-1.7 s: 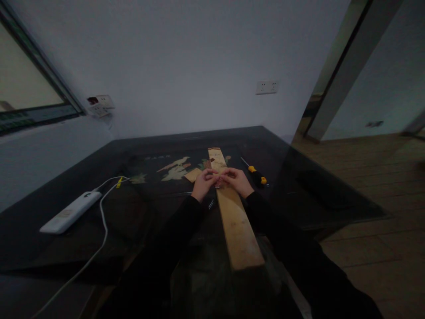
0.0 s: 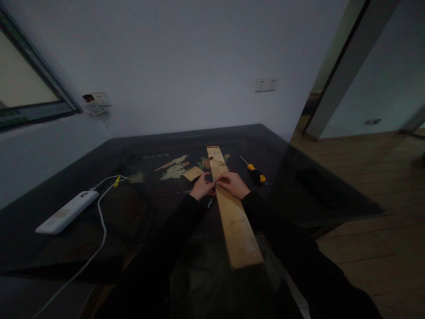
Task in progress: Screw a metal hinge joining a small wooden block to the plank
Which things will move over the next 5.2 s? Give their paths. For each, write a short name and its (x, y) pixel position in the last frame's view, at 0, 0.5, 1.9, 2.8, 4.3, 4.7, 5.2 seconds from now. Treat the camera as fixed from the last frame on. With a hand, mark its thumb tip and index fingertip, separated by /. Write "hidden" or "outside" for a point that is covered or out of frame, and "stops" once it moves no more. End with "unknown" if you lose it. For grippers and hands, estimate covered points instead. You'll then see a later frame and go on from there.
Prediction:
yellow and black screwdriver: (253, 169) (253, 169) (253, 170) (255, 155) (239, 168) (234, 165) (223, 160)
left hand: (219, 183)/(211, 174) (219, 182)/(211, 175) (219, 186)/(215, 184) stops
right hand: (217, 183)/(215, 182) (216, 181)/(215, 183) (252, 178)/(255, 168) (267, 160)/(273, 153) (249, 164)/(255, 155) (242, 161)/(247, 151) (225, 154)/(226, 143)

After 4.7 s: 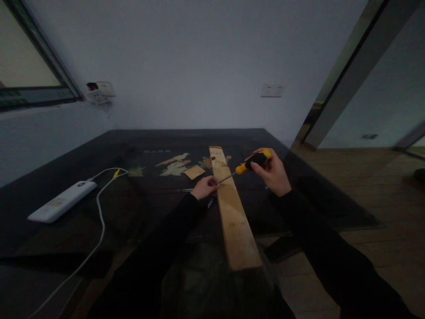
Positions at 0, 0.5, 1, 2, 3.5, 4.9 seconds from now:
yellow and black screwdriver: (243, 167) (233, 162) (231, 160) (228, 161) stops
right hand: (251, 164)/(256, 154) (234, 155)/(236, 145) (235, 148)/(228, 143) (228, 143)/(231, 142) (224, 145)/(234, 146) (224, 145)/(231, 145)

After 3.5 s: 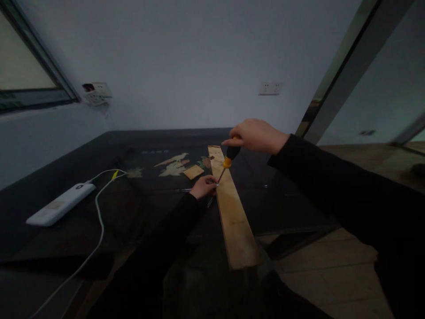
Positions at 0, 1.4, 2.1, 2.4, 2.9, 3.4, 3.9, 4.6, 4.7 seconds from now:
yellow and black screwdriver: (228, 161) (226, 162) (230, 163) (233, 165) (233, 164) (236, 164) (241, 168) (228, 164) (230, 162)
right hand: (222, 144)/(232, 145) (222, 144)/(229, 143) (232, 146)/(236, 146) (232, 152)/(236, 148) (234, 141)/(240, 145) (244, 157)/(240, 152) (242, 156)/(244, 155) (233, 148)/(228, 146) (230, 143)/(234, 145)

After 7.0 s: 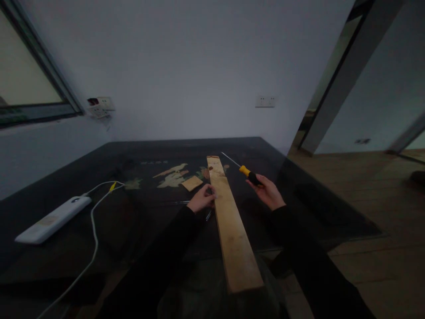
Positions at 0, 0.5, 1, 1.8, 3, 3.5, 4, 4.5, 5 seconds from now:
yellow and black screwdriver: (246, 172) (247, 179) (249, 182) stops
small wooden block: (192, 183) (192, 183) (192, 183) (192, 183) (192, 183) (195, 181) (198, 184) (202, 194) (203, 196)
left hand: (218, 195)/(214, 192) (215, 189)/(212, 184) (199, 181)/(200, 179) (209, 188)/(212, 189) (209, 185)/(209, 187) (201, 183)/(203, 181) (199, 188)/(198, 180) (204, 203)/(205, 187) (207, 204)/(208, 187)
right hand: (257, 175)/(257, 176) (252, 185)/(250, 176) (253, 189)/(251, 180) (251, 183)/(253, 177) (211, 200)/(210, 189) (210, 200)/(210, 191) stops

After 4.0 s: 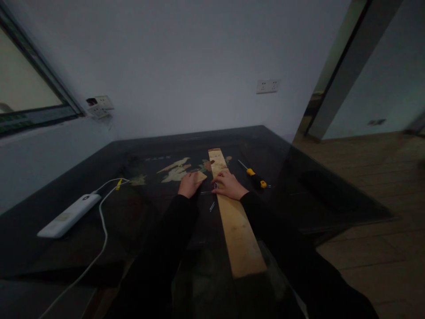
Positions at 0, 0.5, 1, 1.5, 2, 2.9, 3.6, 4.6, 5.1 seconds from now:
small wooden block: (200, 177) (204, 187) (205, 189) stops
small metal screw: hidden (210, 206) (210, 206) (210, 206) (210, 206) (210, 206) hidden (213, 177) (208, 176)
left hand: (201, 182)/(199, 174) (207, 196)/(207, 181) (209, 197)/(210, 180) (210, 198)/(209, 179) (209, 196)/(209, 180) (209, 197)/(211, 183) stops
right hand: (212, 193)/(212, 184) (212, 192)/(211, 183) (212, 192)/(210, 184) (212, 192)/(210, 184) (211, 191)/(209, 182) (212, 191)/(210, 182) (207, 199)/(207, 201) (210, 178)/(216, 176) (207, 176)/(209, 173)

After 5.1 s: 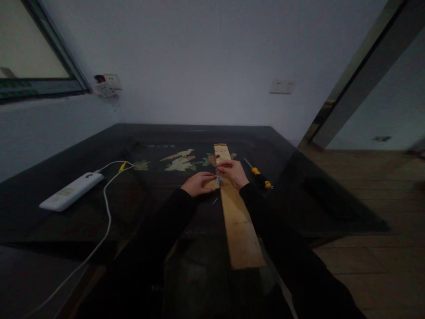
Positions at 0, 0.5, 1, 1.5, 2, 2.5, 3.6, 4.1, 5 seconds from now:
yellow and black screwdriver: (257, 174) (257, 174) (257, 174) (257, 174) (257, 174) (258, 173) (241, 163) (241, 165) (210, 156)
right hand: (217, 168)/(218, 166) (217, 171)/(215, 171) (216, 174)/(214, 174) (216, 175)/(215, 175) (219, 169)/(220, 165) (259, 183)/(261, 173) (252, 159)/(257, 154) (250, 161)/(255, 155) (200, 151)/(203, 141)

